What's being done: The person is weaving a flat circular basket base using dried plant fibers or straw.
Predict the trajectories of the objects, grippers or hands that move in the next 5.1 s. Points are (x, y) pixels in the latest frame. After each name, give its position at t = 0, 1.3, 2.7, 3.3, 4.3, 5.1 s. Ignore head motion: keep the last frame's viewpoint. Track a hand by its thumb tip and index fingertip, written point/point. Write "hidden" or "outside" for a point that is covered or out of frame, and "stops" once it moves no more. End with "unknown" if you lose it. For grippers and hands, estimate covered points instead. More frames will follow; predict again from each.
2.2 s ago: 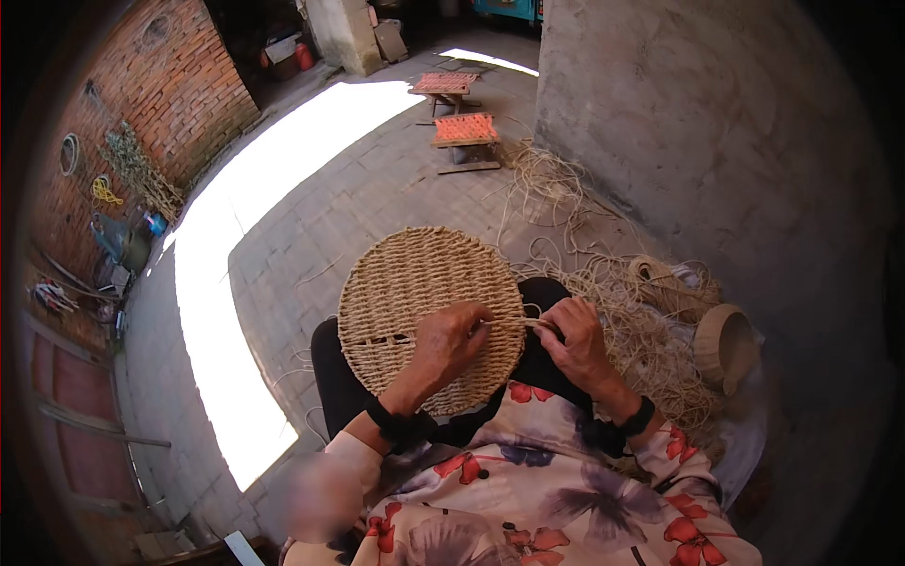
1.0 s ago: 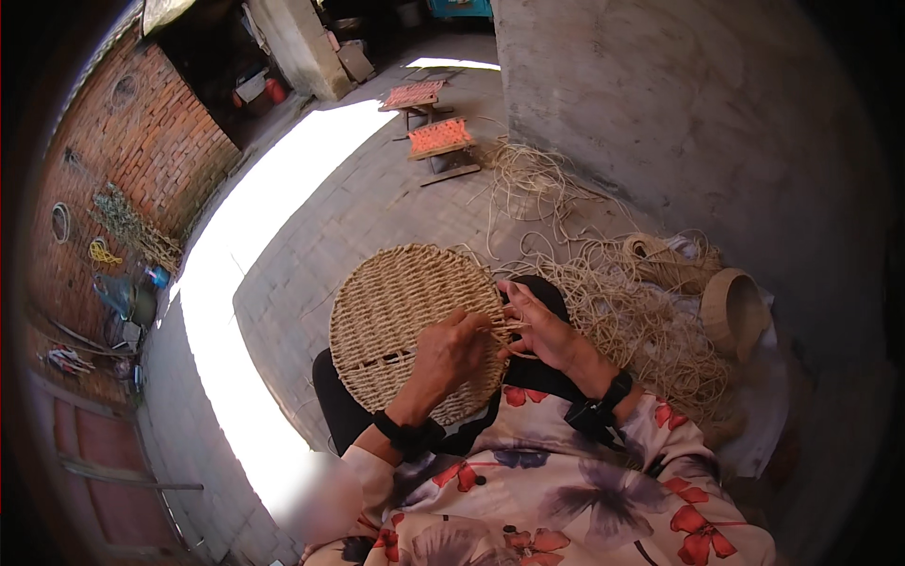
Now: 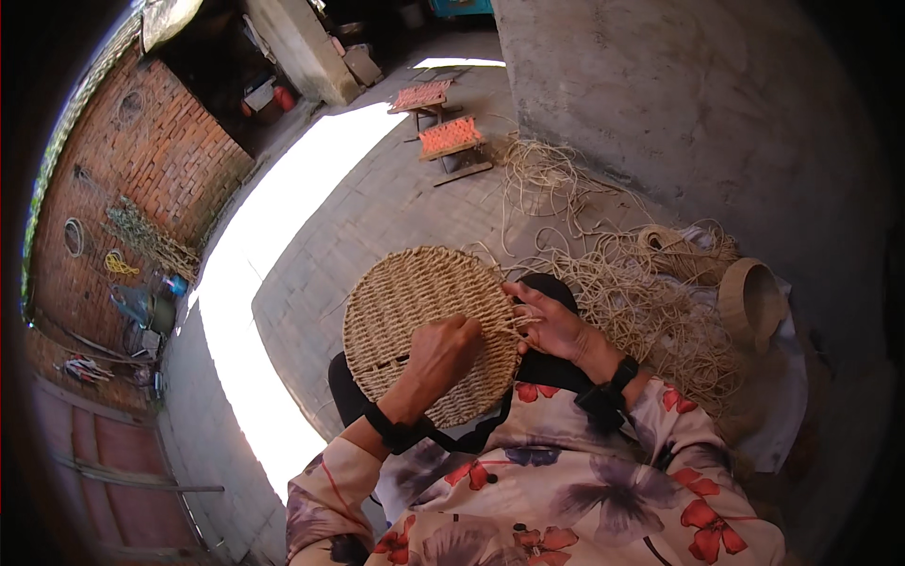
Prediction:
long straw weaving cord: (506, 325) (485, 331) (472, 328) (488, 330) (468, 339) (485, 332)
left hand: (475, 341)/(468, 339) (461, 346)/(449, 344) (450, 312)/(435, 315) (436, 310)/(454, 316) (438, 354)/(421, 344) (470, 352)/(451, 346)
right hand: (522, 283)/(495, 290) (495, 289)/(501, 285) (526, 356)/(533, 353) (518, 333)/(522, 329) (516, 316)/(522, 311) (521, 318)/(530, 313)

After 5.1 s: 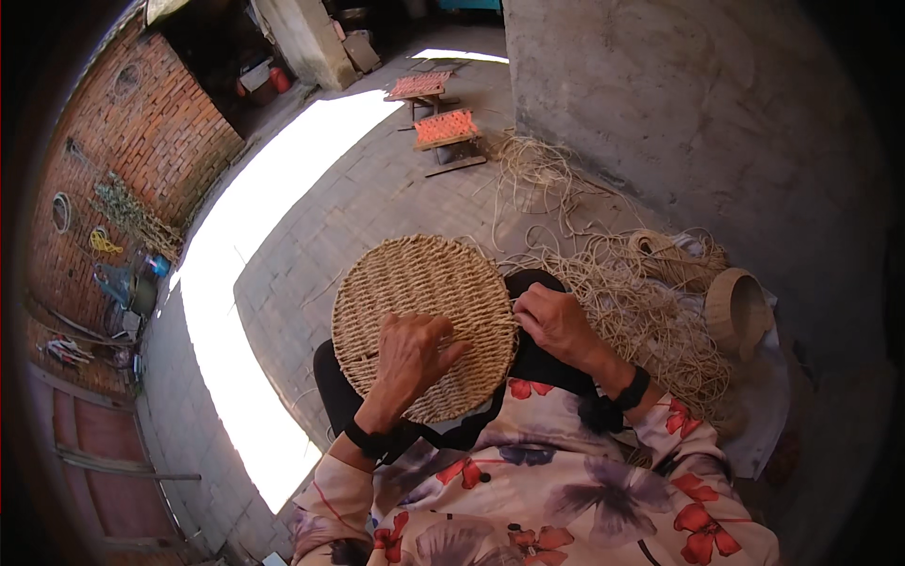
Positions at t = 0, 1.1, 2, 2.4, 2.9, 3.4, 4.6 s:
long straw weaving cord: (481, 325) (487, 326) (336, 369) (415, 342) (431, 337) (328, 383) (437, 340)
left hand: (465, 345)/(445, 338) (464, 332)/(457, 329) (218, 397)/(200, 390) (375, 363)/(371, 358) (392, 345)/(386, 347) (190, 439)/(182, 436) (416, 368)/(407, 360)
right hand: (518, 312)/(527, 308) (519, 332)/(522, 316) (517, 300)/(528, 297) (516, 299)/(523, 297) (514, 300)/(523, 298) (523, 300)/(529, 297) (521, 322)/(522, 316)

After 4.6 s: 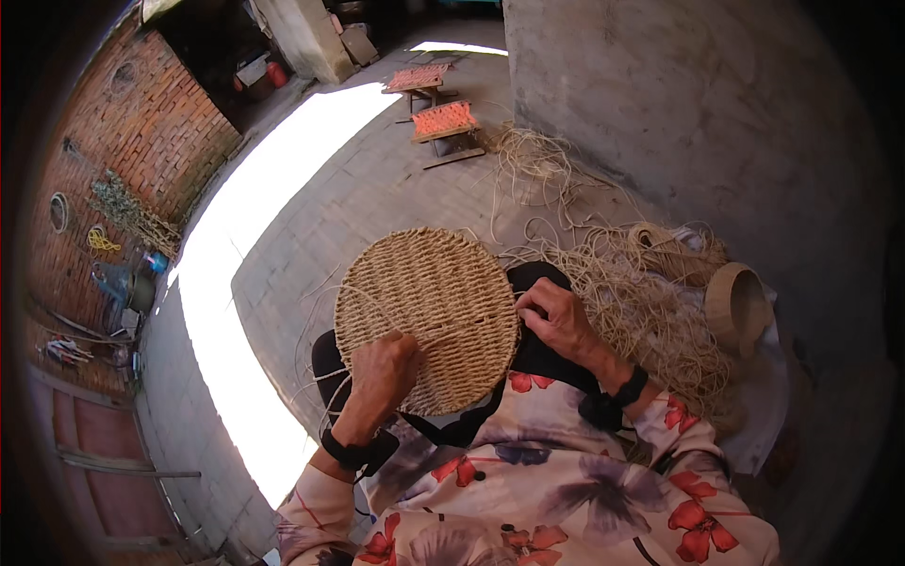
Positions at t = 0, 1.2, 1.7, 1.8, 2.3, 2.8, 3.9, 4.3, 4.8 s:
long straw weaving cord: (441, 333) (397, 319) (425, 262) (434, 252) (506, 372) (481, 410) (458, 330) (449, 330) (452, 325)
left hand: (420, 360)/(411, 352) (420, 335)/(415, 325) (417, 380)/(431, 360) (363, 373)/(373, 375) (332, 429)/(336, 432) (468, 379)/(468, 357) (440, 350)/(441, 337) (443, 348)/(441, 346) (448, 336)/(445, 332)
right hand: (525, 314)/(526, 308) (510, 307)/(509, 271) (484, 287)/(466, 288) (534, 265)/(512, 265) (690, 237)/(675, 233) (500, 374)/(493, 365) (479, 324)/(478, 320) (472, 331)/(459, 324) (465, 330)/(454, 325)

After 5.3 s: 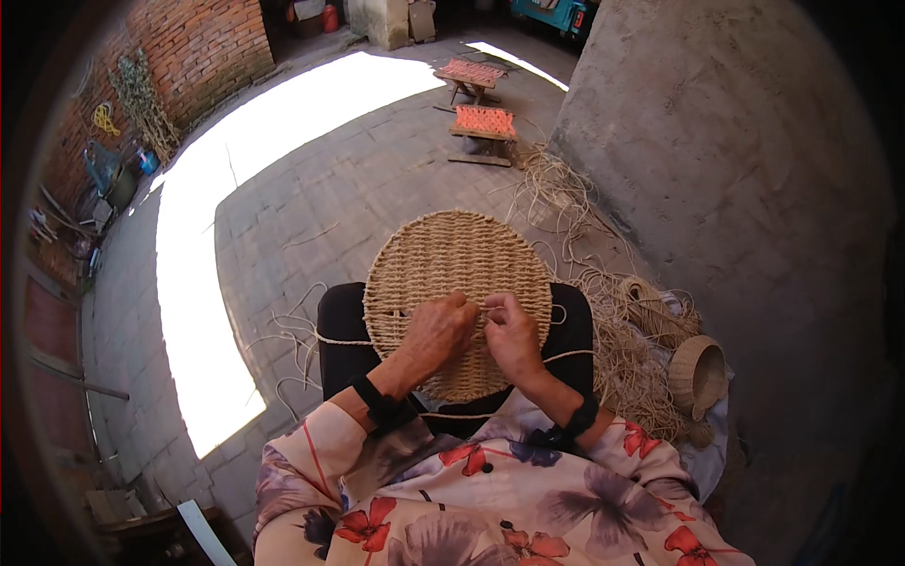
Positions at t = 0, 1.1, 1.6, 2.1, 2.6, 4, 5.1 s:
long straw weaving cord: (484, 308) (424, 285) (465, 317) (450, 315) (454, 333) (392, 309) (396, 329)
left hand: (469, 321)/(466, 318) (396, 279)/(395, 274) (434, 319)/(432, 317) (437, 318)/(435, 318) (434, 318)/(438, 314) (373, 316)/(366, 304) (379, 307)/(378, 272)
right hand: (488, 318)/(488, 302) (443, 306)/(435, 296) (487, 324)/(490, 324) (458, 321)/(463, 319) (449, 319)/(441, 324) (407, 312)/(404, 311) (426, 315)/(433, 319)

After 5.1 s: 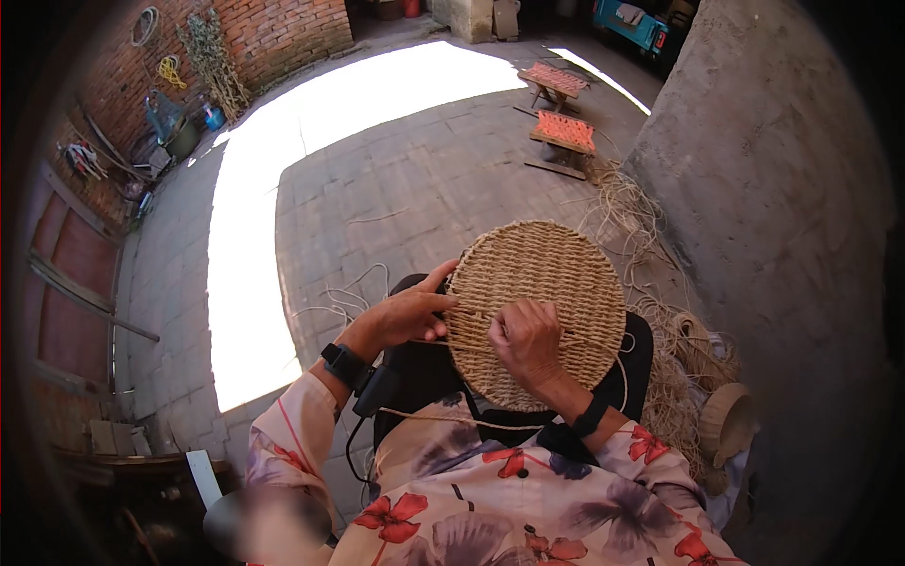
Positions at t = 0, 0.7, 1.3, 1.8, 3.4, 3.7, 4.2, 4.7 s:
long straw weaving cord: (467, 328) (466, 316) (460, 290) (387, 295) (607, 336) (535, 330) (530, 330) (509, 327)
left hand: (454, 304)/(455, 268) (453, 297)/(459, 270) (450, 292)/(448, 268) (255, 240)/(267, 254) (444, 328)/(439, 321) (289, 280)/(284, 289) (438, 318)/(431, 309) (288, 294)/(283, 292)
right hand: (499, 320)/(507, 326) (493, 311)/(499, 312) (468, 283)/(471, 284) (651, 316)/(649, 313) (692, 317)/(672, 307) (699, 324)/(676, 306) (689, 321)/(662, 308) (608, 335)/(623, 306)

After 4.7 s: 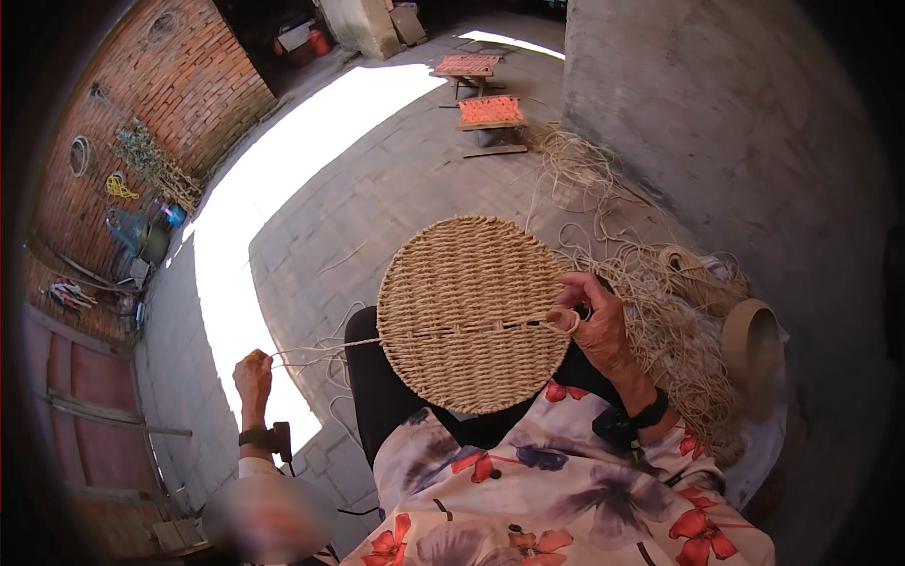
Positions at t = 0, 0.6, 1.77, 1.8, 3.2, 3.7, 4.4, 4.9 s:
round woven straw basket: (474, 314) (483, 314) (495, 313) (495, 313) (481, 311) (485, 309) (497, 306) (497, 306)
long straw weaving cord: (460, 331) (438, 333) (383, 333) (382, 333) (379, 341) (371, 329) (394, 332) (397, 334)
left hand: (269, 359)/(264, 358) (335, 333)/(331, 346) (383, 337)/(382, 336) (382, 335)/(381, 334) (382, 331)/(388, 330) (389, 337)/(399, 331) (405, 344)/(408, 333) (405, 347)/(404, 334)
right hand: (548, 313)/(566, 274) (589, 305)/(576, 292) (570, 245)/(569, 255) (570, 245)/(569, 255) (558, 253)/(563, 257) (454, 312)/(455, 305) (421, 327)/(422, 323) (415, 338)/(410, 332)

